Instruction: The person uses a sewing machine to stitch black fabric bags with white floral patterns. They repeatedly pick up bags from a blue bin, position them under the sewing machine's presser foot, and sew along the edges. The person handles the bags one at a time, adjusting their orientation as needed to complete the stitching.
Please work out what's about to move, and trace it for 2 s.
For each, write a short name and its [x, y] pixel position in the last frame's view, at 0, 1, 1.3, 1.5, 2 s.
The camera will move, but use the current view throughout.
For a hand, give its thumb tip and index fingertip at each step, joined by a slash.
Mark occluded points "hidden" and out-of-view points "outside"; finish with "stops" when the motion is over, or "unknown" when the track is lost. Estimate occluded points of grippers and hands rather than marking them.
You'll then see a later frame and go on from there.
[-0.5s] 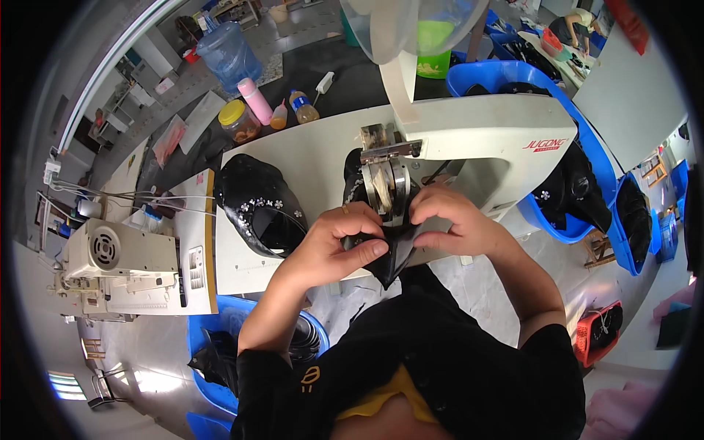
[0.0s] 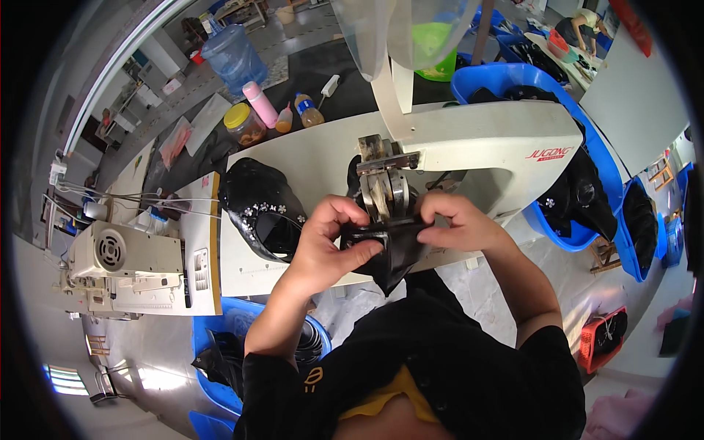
black floral fabric bag: [387, 244] [378, 216] stops
black floral fabric bag: hidden [320, 143] [289, 228] [290, 236] [277, 220]
left hand: [379, 249]/[362, 221] [306, 113]/[309, 100] [328, 259]/[333, 252] [332, 270]/[330, 264] [253, 232]/[258, 222]
right hand: [420, 236]/[434, 225] [438, 123]/[429, 110] [412, 257]/[411, 252] [341, 283]/[337, 261] [298, 263]/[282, 253]

